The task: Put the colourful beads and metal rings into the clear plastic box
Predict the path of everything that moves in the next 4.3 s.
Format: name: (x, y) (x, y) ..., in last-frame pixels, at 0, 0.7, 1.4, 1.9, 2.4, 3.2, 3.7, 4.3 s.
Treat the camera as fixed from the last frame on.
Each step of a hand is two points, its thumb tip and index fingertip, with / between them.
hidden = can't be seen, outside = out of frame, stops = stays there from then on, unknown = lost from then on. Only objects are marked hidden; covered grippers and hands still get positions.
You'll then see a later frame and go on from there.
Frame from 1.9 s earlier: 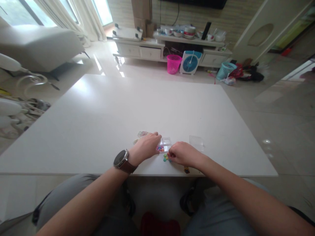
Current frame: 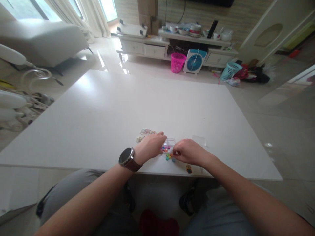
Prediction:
yellow bead: (171, 156) (171, 156) (171, 156) (171, 156) (170, 155) (172, 147) stops
right hand: (174, 155)/(176, 157) (175, 153)/(176, 155) (174, 150)/(175, 152) (176, 152)/(175, 154) (174, 156)/(174, 159) (174, 148)/(176, 150) (174, 150)/(176, 153) (176, 148)/(178, 151)

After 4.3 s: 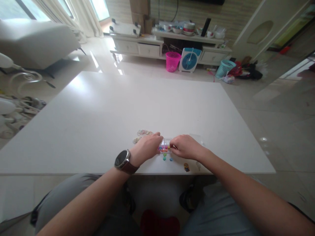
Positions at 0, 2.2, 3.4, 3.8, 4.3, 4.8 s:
blue bead: (171, 159) hidden (171, 148) (171, 149) (170, 149) hidden
right hand: (173, 147)/(175, 150) (168, 158)/(170, 161) (174, 147)/(174, 148) (174, 146)/(173, 148) (173, 147)/(172, 149) (168, 154)/(168, 158)

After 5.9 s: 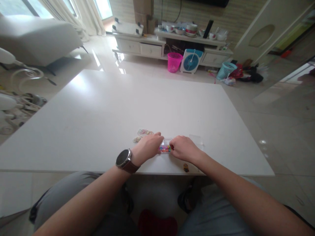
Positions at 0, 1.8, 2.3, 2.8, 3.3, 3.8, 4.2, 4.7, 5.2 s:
right hand: (174, 148)/(173, 150) (172, 151)/(173, 151) (172, 152)/(174, 152) (171, 152)/(173, 154) (174, 154)/(174, 155) (176, 158)/(178, 161) (174, 159)/(174, 161) stops

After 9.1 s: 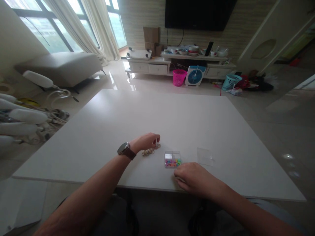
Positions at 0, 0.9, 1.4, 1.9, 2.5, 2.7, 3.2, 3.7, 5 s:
bunch of metal rings: (156, 145) (172, 144) (174, 150) (174, 149) (172, 149) (172, 150) (174, 150) (175, 150) (177, 153)
left hand: (155, 145)/(158, 144) (174, 145)/(172, 145) (176, 150)/(176, 149) (173, 149)/(174, 148) (173, 151)/(174, 150) (174, 151)/(174, 151) (174, 153)/(175, 153) (175, 151)/(175, 149) (164, 142)/(167, 142)
right hand: (181, 180)/(182, 183) (179, 153)/(177, 150) (175, 149)/(175, 149) (173, 150)/(175, 148) (171, 151)/(173, 149) (171, 150)/(173, 149) (173, 152)/(174, 150) (175, 150)/(175, 149) (181, 153)/(178, 155)

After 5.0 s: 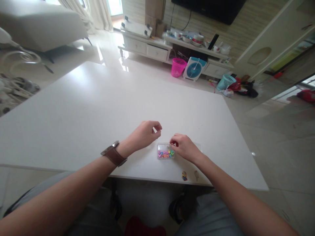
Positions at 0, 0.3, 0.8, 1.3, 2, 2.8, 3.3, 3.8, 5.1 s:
metal ring: hidden hidden hidden (152, 135) (163, 137) (169, 144) (171, 144) (169, 145) hidden
left hand: (159, 133)/(162, 133) (159, 133)/(162, 133) (156, 131)/(159, 132) (151, 134)/(153, 134) (164, 137)/(162, 138) (164, 135)/(165, 135) (159, 132)/(161, 133) (152, 128)/(153, 130) (140, 139)/(141, 141)

